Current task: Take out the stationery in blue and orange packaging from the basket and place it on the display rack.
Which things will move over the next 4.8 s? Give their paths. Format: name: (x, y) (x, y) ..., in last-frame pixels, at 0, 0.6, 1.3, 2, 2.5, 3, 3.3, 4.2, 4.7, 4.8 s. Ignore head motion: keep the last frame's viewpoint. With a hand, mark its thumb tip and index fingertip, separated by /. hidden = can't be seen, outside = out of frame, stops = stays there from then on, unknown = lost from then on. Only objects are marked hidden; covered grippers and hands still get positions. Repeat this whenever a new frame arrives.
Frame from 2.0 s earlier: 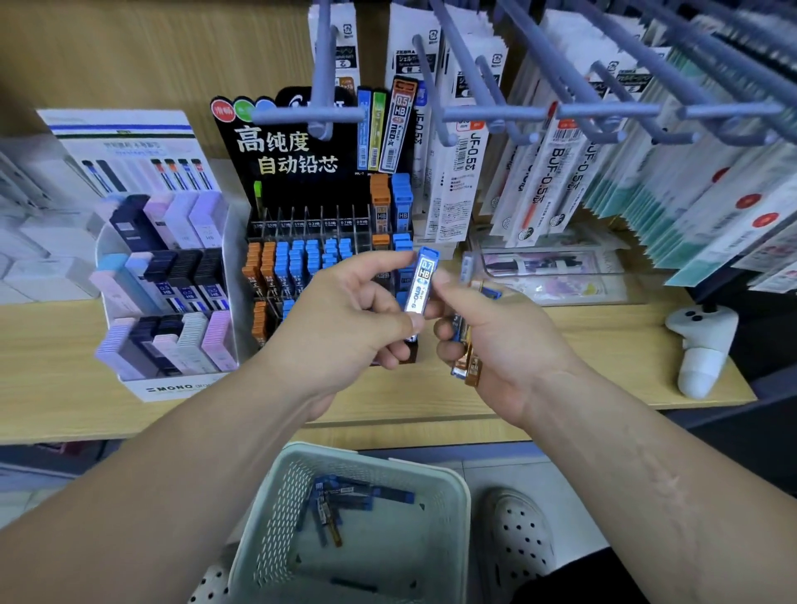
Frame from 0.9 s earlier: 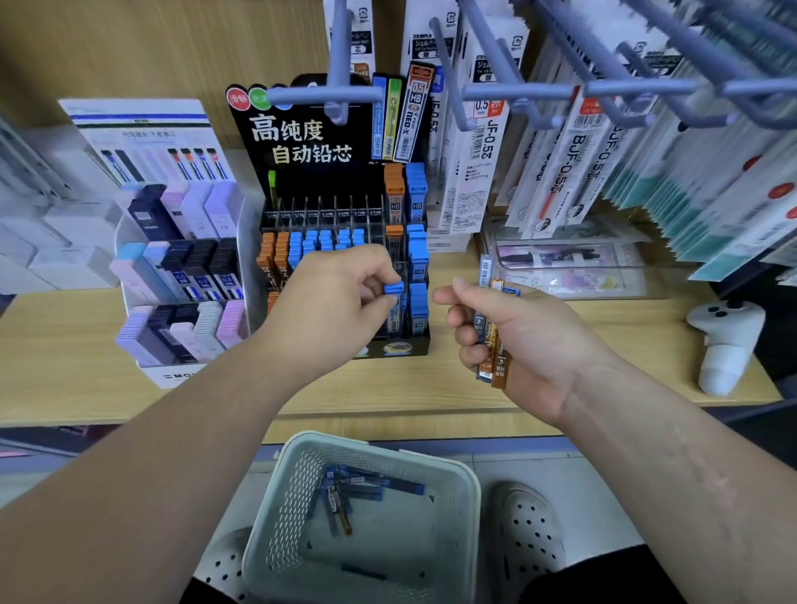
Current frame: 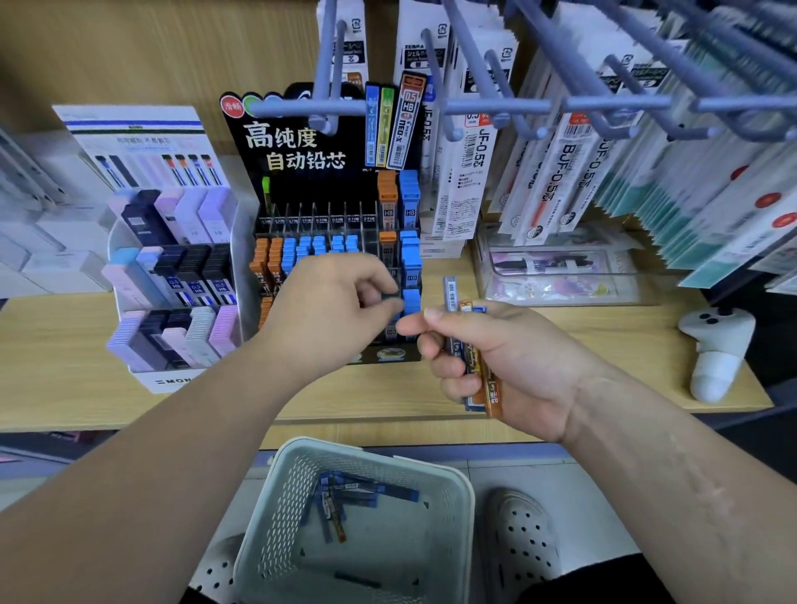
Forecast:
slim blue pencil lead case: (451, 306) (360, 312) (347, 346) (350, 255) (338, 267) hidden hidden hidden hidden hidden
slim orange pencil lead case: (471, 355) hidden hidden (467, 317) (464, 328) (418, 322) (405, 326) (324, 306) (278, 367) (273, 363)
slim orange pencil lead case: (491, 386) (455, 396) (430, 384) (480, 370) (477, 376) (443, 393) (433, 397) (413, 374) (366, 396) (362, 397)
wide blue HB pencil lead case: (477, 355) (437, 358) (422, 342) (474, 333) (469, 339) (427, 322) (415, 326) (409, 331) (357, 349) (351, 351)
left hand: (398, 299)/(396, 296) (339, 298)/(329, 301) (359, 332)/(371, 297) (344, 231)/(352, 219) (344, 267)/(348, 257) (418, 305)/(416, 306) (405, 310)/(408, 304) (284, 329)/(278, 310) (282, 378)/(294, 318) (276, 376)/(291, 308)
right hand: (419, 322)/(397, 341) (380, 332)/(371, 343) (352, 318)/(373, 316) (415, 296)/(414, 301) (417, 299)/(407, 305) (357, 352)/(362, 324) (345, 356)/(337, 324) (353, 292)/(351, 293) (297, 326)/(294, 328) (295, 328)/(287, 325)

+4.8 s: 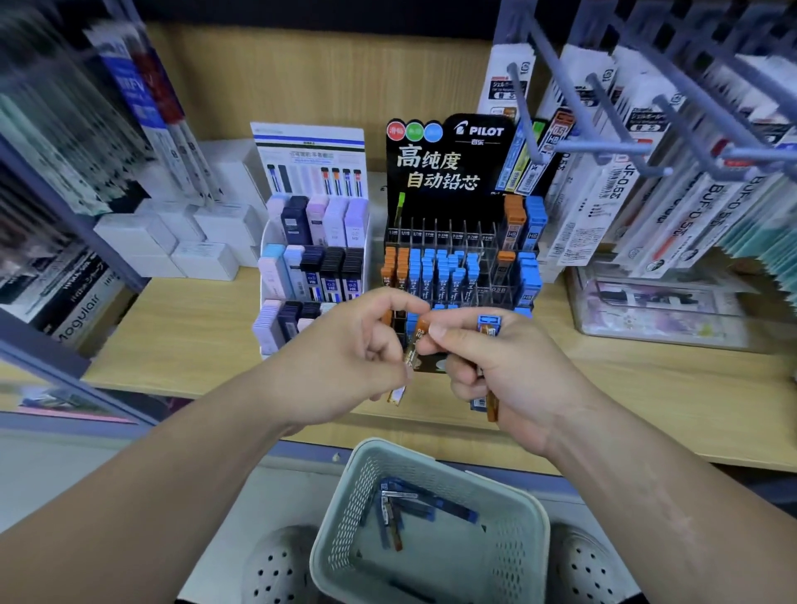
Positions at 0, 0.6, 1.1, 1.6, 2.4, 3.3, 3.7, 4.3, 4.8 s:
slim orange pencil lead case: (410, 361) (382, 295) (400, 301) hidden hidden hidden hidden hidden hidden
slim orange pencil lead case: (492, 403) (535, 391) (536, 388) (542, 387) (535, 390) (496, 350) (448, 329) (451, 343) (406, 297)
wide blue HB pencil lead case: (483, 359) (528, 350) (528, 349) (533, 347) (526, 349) (504, 360) (515, 368) (509, 363) (506, 368)
left hand: (412, 373)/(432, 313) (373, 273)/(364, 264) (399, 291)/(396, 294) (397, 296)/(407, 281) (392, 293)/(403, 286) (471, 349)/(478, 358) (408, 343)/(423, 343) (435, 392)/(438, 371) (369, 285)/(372, 279)
right hand: (431, 331)/(423, 328) (480, 313)/(471, 306) (480, 312)/(472, 309) (482, 308)/(475, 309) (475, 310)/(468, 312) (527, 265)/(508, 323) (450, 315)/(464, 327) (456, 320)/(455, 294) (443, 331)/(450, 342)

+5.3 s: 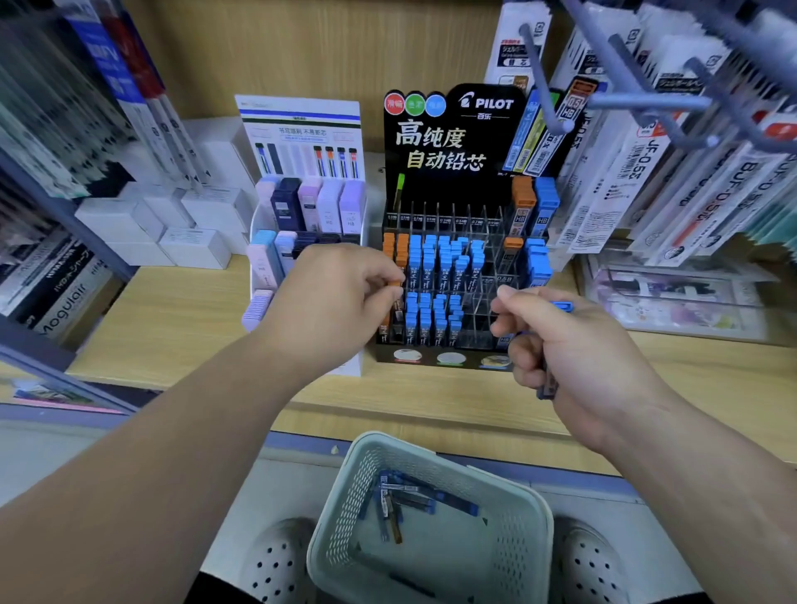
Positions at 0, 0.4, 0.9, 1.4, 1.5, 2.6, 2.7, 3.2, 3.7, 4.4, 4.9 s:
wide blue HB pencil lead case: (553, 350) (565, 350) (558, 335) (530, 325) (521, 326) (517, 285) (514, 288) (513, 297) (504, 307) stops
left hand: (393, 287)/(401, 283) (395, 292)/(399, 292) (396, 294)/(405, 292) (425, 336)/(422, 301) (420, 344)/(416, 306) (426, 341)/(422, 297) (425, 339)/(423, 294) (425, 340)/(421, 296) (420, 325)/(417, 288) (318, 482)/(313, 475) (343, 495)/(343, 490)
right hand: (500, 293)/(493, 312) (550, 296)/(553, 312) (547, 275)/(552, 292) (538, 313)/(543, 308) (532, 319)/(531, 313) (524, 272)/(518, 258) (518, 275)/(512, 263) (512, 289)/(509, 278) (518, 287)/(515, 286) (454, 537)/(463, 511) (451, 521)/(448, 487)

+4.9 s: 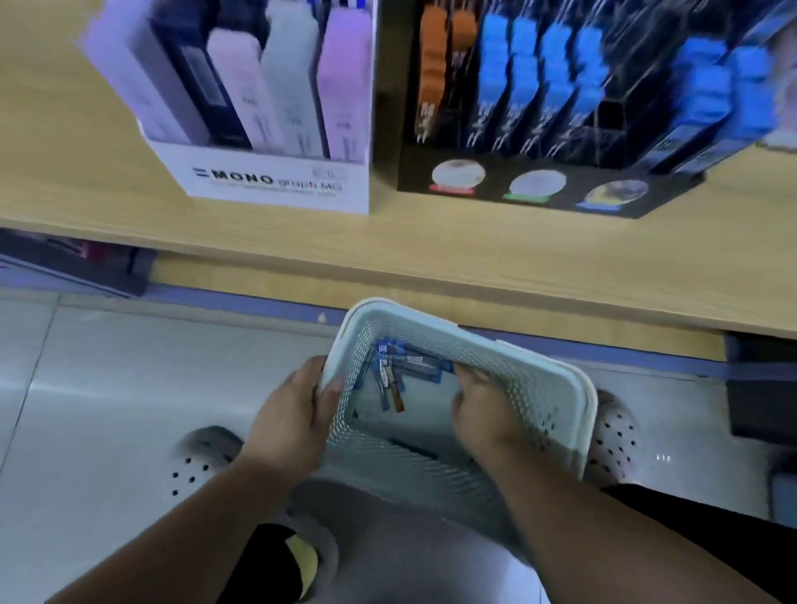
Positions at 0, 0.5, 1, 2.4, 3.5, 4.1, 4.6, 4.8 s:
pale green plastic basket: (455, 417) (455, 413) (455, 408) (455, 403) (458, 396) stops
bunch of blue and orange lead cases: (401, 369) (401, 369) (401, 369) (396, 374) (392, 380) (389, 382) (384, 386) (382, 386)
left hand: (339, 375)/(339, 368) (335, 385)/(334, 373) (331, 381)/(329, 378) (334, 382)/(327, 390) stops
right hand: (460, 394)/(457, 359) (466, 414)/(451, 366) (419, 446)/(421, 435) (420, 374)/(416, 341) (394, 406)/(421, 346) (388, 393)/(412, 358) (368, 395)/(408, 372) (361, 395)/(410, 367)

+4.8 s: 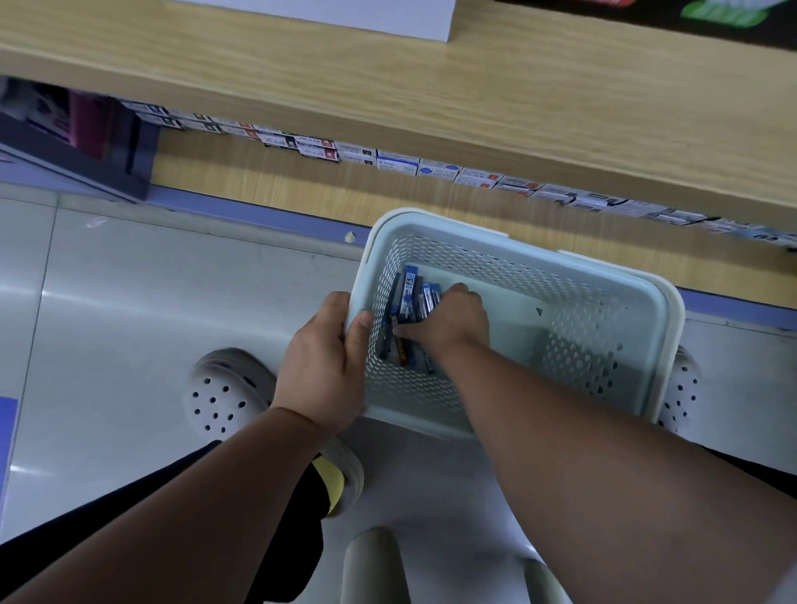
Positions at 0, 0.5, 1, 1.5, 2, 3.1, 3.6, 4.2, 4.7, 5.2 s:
bunch of blue and orange lead cases: (412, 319) (405, 317) (402, 311) (404, 312) (403, 310) (393, 313) stops
right hand: (391, 327)/(446, 300) (384, 326)/(431, 311) (384, 327)/(428, 306) (393, 315)/(422, 313) (394, 307)/(414, 309) (396, 293)/(403, 298) (389, 291)/(388, 303) (389, 293)/(385, 304) (382, 289)/(377, 305) (379, 293)/(371, 305)

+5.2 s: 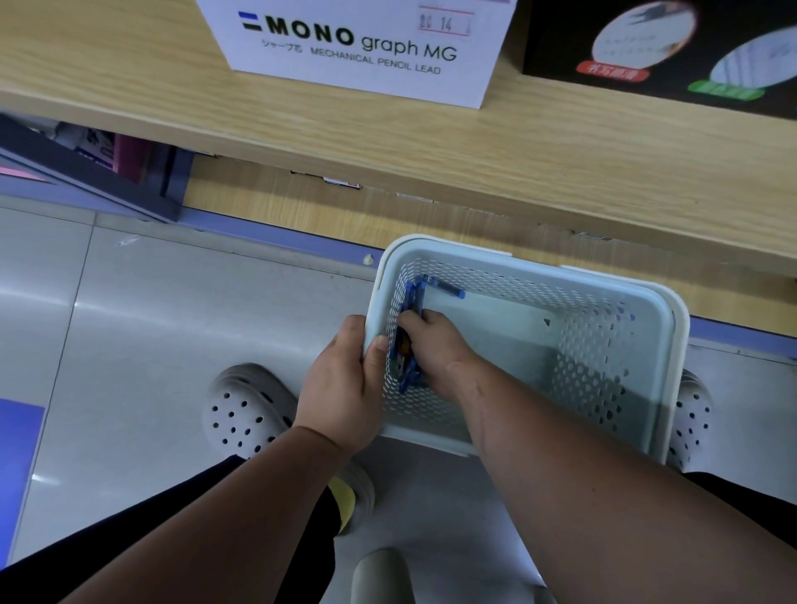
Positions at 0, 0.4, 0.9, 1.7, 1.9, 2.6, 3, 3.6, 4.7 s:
pale green plastic basket: (523, 354) (521, 354) (520, 355) (516, 363) (514, 389) stops
bunch of blue and orange lead cases: (407, 339) (429, 341) (441, 346) (517, 357) (562, 370) (692, 427) (686, 418) (699, 420) (702, 420)
small bunch of blue lead cases: hidden (428, 377) (428, 377) (428, 377) (428, 377) (439, 395) (452, 387) (419, 390) (404, 323)
left hand: (383, 336)/(377, 342) (382, 337)/(376, 343) (384, 337)/(376, 342) (390, 338)/(364, 315) (437, 327)/(432, 308) (464, 414)/(467, 388) (475, 405)/(462, 401) (428, 409)/(428, 402) (428, 342)/(430, 342)
right hand: (395, 314)/(387, 325) (409, 322)/(403, 327) (415, 342)/(417, 337) (490, 351)/(488, 342) (531, 362)/(529, 350) (644, 411)/(655, 408) (645, 402)/(653, 399) (653, 400)/(673, 401) (660, 402)/(672, 398)

